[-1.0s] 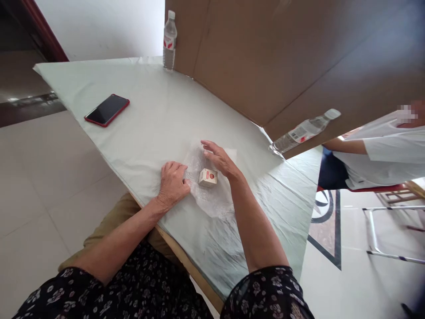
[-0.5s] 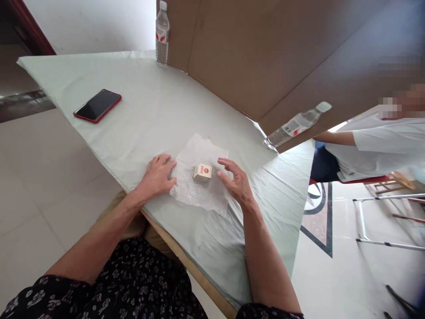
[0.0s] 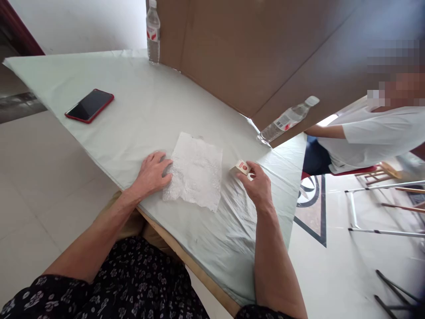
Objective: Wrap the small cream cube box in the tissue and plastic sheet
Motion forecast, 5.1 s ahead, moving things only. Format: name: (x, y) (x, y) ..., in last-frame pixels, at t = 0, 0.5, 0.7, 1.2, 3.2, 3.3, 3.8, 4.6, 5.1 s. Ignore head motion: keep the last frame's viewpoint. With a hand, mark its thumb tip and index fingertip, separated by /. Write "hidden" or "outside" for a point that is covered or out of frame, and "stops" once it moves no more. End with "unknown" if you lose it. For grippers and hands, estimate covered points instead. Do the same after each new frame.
small cream cube box: (242, 171) (242, 176) (242, 176) (242, 176) (242, 176) (242, 176) (230, 165) (193, 161) (194, 161)
white tissue and plastic sheet: (195, 171) (191, 170) (194, 170) (185, 161) (196, 156) (194, 158) stops
left hand: (168, 173)/(171, 162) (168, 160)/(169, 150) (174, 150)/(173, 144) (169, 139)/(171, 130) (194, 169)/(194, 167) (184, 167)/(181, 169) (176, 174)/(175, 168) (174, 175)/(176, 167) (175, 181)/(181, 181)
right hand: (236, 174)/(241, 163) (204, 172)/(203, 161) (202, 173)/(201, 163) (195, 166)/(194, 156) unknown

